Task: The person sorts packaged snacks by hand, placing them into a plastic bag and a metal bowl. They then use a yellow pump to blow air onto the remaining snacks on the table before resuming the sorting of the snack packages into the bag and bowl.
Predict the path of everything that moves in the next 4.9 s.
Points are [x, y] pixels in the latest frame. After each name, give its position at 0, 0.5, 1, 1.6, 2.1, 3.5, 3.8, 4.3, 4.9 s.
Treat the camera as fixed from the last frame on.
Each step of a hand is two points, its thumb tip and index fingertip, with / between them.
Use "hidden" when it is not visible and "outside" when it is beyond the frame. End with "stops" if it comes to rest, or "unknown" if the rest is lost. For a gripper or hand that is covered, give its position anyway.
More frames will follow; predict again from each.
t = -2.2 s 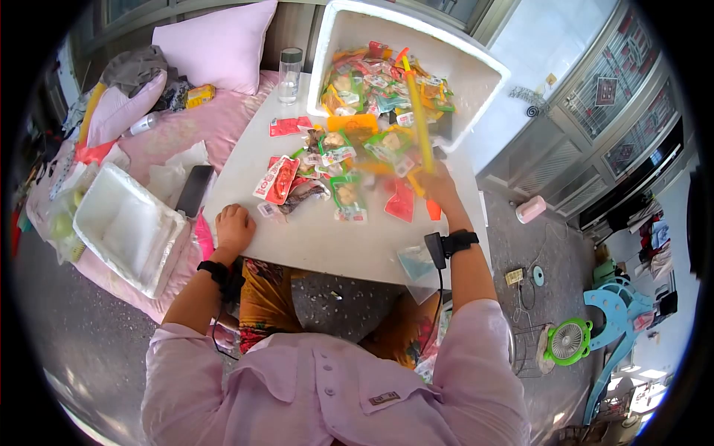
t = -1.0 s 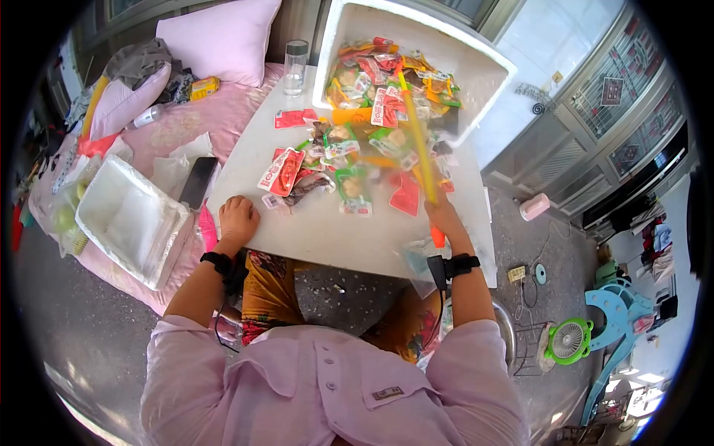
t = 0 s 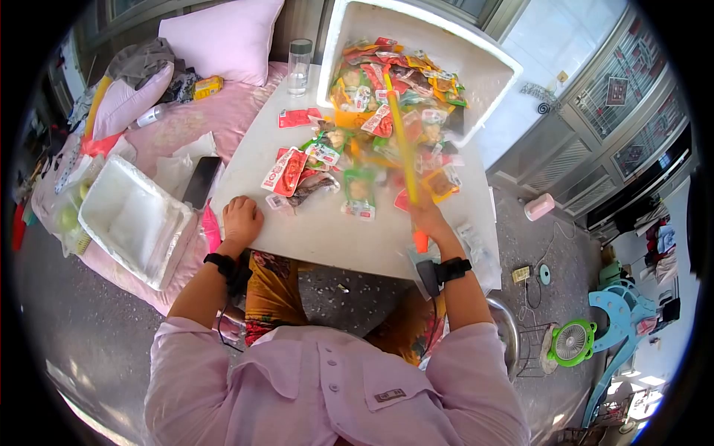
yellow pump with orange ends: [403, 147] [419, 198] [386, 159] [404, 189] [400, 205] [474, 182] [471, 124] [465, 165] [475, 143]
right hand: [409, 204]/[410, 183] [433, 282]/[438, 259] [398, 224]/[403, 202] [427, 281]/[430, 257] [429, 291]/[428, 266] [479, 246]/[486, 229] [469, 160]/[475, 154] [461, 222]/[468, 206] [472, 185]/[479, 176]

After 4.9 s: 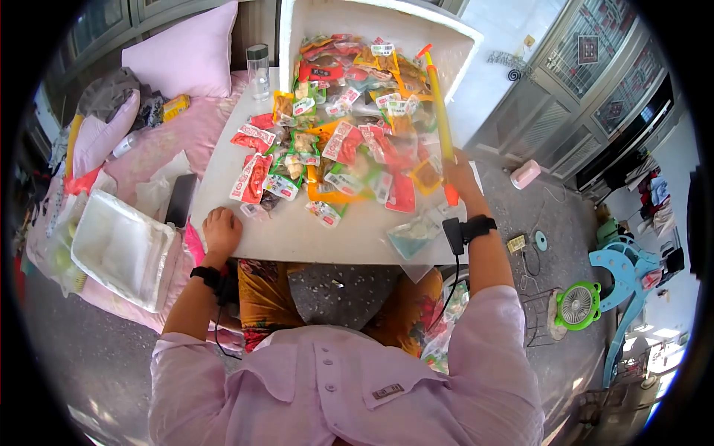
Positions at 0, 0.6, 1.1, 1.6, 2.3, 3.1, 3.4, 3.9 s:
yellow pump with orange ends: [441, 117] [424, 166] [420, 192] [426, 215] [408, 103] [400, 171] [390, 129] [389, 192]
large orange snack pouch: hidden [424, 110] [429, 125] [423, 154] [425, 166] [427, 178] stops
right hand: [444, 160]/[450, 150] [430, 226]/[435, 210] [424, 283]/[433, 262] [426, 298]/[433, 278] [407, 148]/[409, 138] [425, 243]/[427, 222] [406, 179]/[407, 162] [420, 270]/[420, 245]

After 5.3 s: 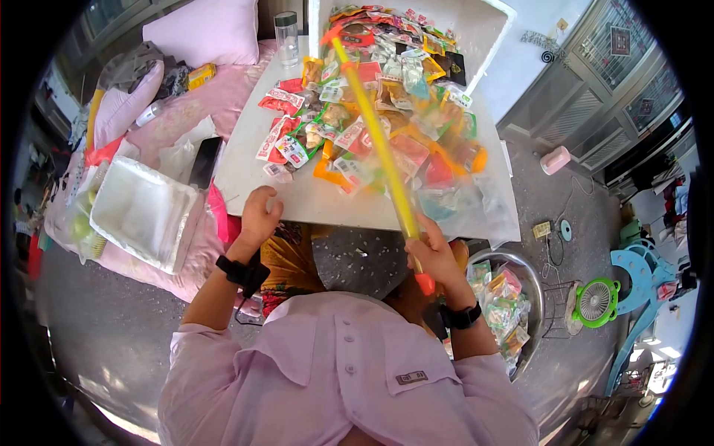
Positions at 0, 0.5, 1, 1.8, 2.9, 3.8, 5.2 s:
yellow pump with orange ends: [379, 151] [295, 182] [249, 130] [239, 129] stops
large orange snack pouch: [460, 151] [460, 151] [460, 151] [460, 151] [459, 146] [470, 99] [531, 328]
left hand: [278, 203]/[273, 194] [322, 218]/[334, 221] [262, 150]/[264, 147] [254, 164]/[239, 159] [272, 178]/[254, 160] [275, 177]/[257, 160] [274, 175]/[260, 159]
right hand: [408, 243]/[411, 215] [329, 220]/[323, 216] [411, 221]/[418, 206] [438, 211]/[439, 206] [444, 156]/[454, 144] [505, 107]/[497, 105] [539, 344]/[535, 348]

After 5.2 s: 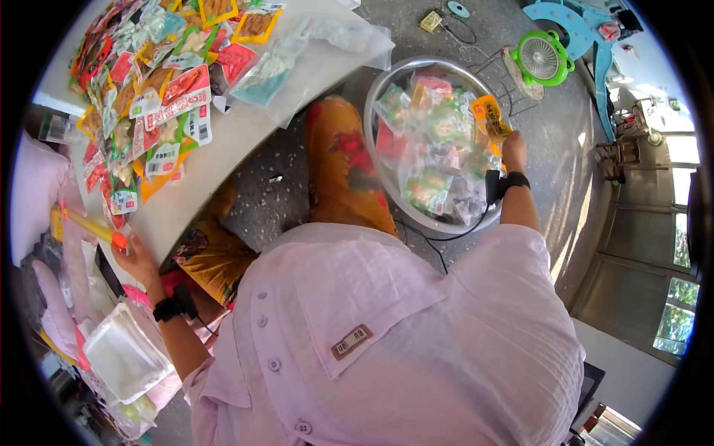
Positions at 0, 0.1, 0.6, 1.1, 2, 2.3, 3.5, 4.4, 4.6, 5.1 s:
large orange snack pouch: [489, 120] [491, 112] [455, 124] [468, 91] [469, 103] stops
brown and white snack pouch: [141, 63] [141, 63] [141, 63] [141, 63] [141, 63] [137, 65] [409, 7] [444, 86] [437, 93] [437, 93]
right hand: [510, 134]/[509, 138] [515, 124]/[513, 128] [478, 123]/[477, 124] [476, 98]/[478, 98] [197, 37]/[196, 35] [150, 70]/[148, 69] [465, 11]/[456, 7] [435, 104]/[427, 104] [401, 116]/[397, 119] [370, 64]/[372, 56]

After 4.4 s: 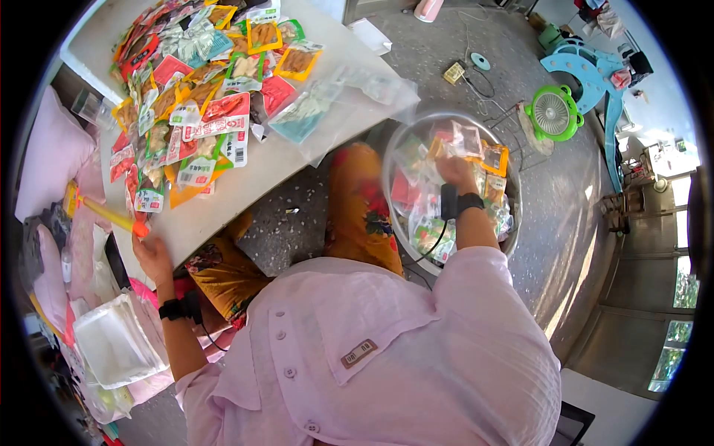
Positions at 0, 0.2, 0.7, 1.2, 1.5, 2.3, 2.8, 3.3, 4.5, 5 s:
orange snack pouch with clear window: [189, 184] [189, 184] [189, 184] [189, 184] [189, 184] [189, 184] [189, 184] [189, 184] [189, 184] [168, 171]
left hand: [156, 237]/[134, 229] [157, 237]/[136, 227] [153, 241]/[133, 234] [151, 241]/[130, 234] [152, 242]/[130, 234] [152, 242]/[130, 236] [148, 256]/[127, 251] [133, 332]/[124, 335] [166, 240]/[150, 225] [160, 198]/[158, 189]
right hand: [451, 158]/[443, 157] [418, 167]/[414, 169] [396, 117]/[399, 110] [368, 99]/[370, 93] [355, 82]/[358, 72] [302, 135]/[296, 123] [300, 139]/[297, 123] [286, 163]/[280, 148] [241, 197]/[234, 188] [233, 184]/[226, 171]

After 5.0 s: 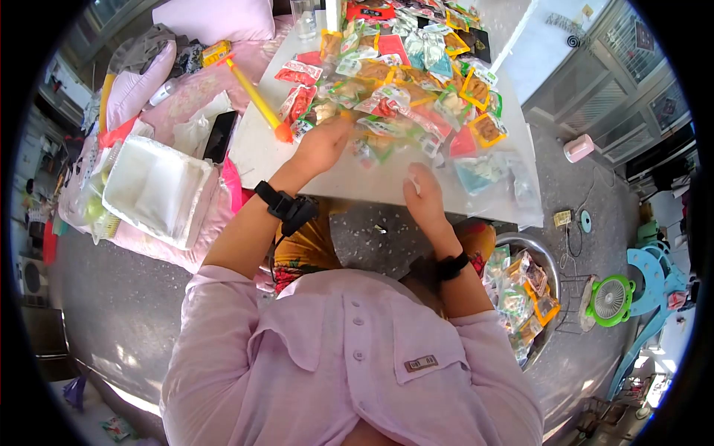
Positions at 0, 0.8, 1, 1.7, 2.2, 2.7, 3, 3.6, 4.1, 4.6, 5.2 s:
orange snack pouch with clear window: [363, 123] [411, 147] [399, 177] [512, 236] [522, 298] [526, 281] [522, 278] [516, 277] stops
green snack pouch with white label: hidden [402, 165] [402, 165] [436, 187] [420, 180] [420, 181] [420, 180] [411, 174] [405, 172] stops
green snack pouch with white label: hidden hidden hidden [394, 180] [375, 156] [375, 156] [373, 156] [362, 144] [360, 150] stops
left hand: [345, 135]/[350, 127] [362, 103]/[372, 97] [367, 150]/[378, 137] [406, 235]/[426, 206] [408, 209]/[417, 183] [410, 209]/[417, 183] [410, 209]/[417, 182] [380, 192]/[384, 170] [196, 184]/[185, 173] [174, 199]/[170, 193] [173, 199]/[170, 201]
right hand: [408, 181]/[411, 168] [459, 166]/[424, 161] [454, 182]/[430, 173] [550, 255]/[549, 241] [532, 317]/[536, 313] [527, 308]/[531, 308] [510, 298]/[513, 300] [490, 223]/[491, 217] [416, 211]/[415, 205] [411, 195]/[410, 189] [416, 186]/[415, 177]

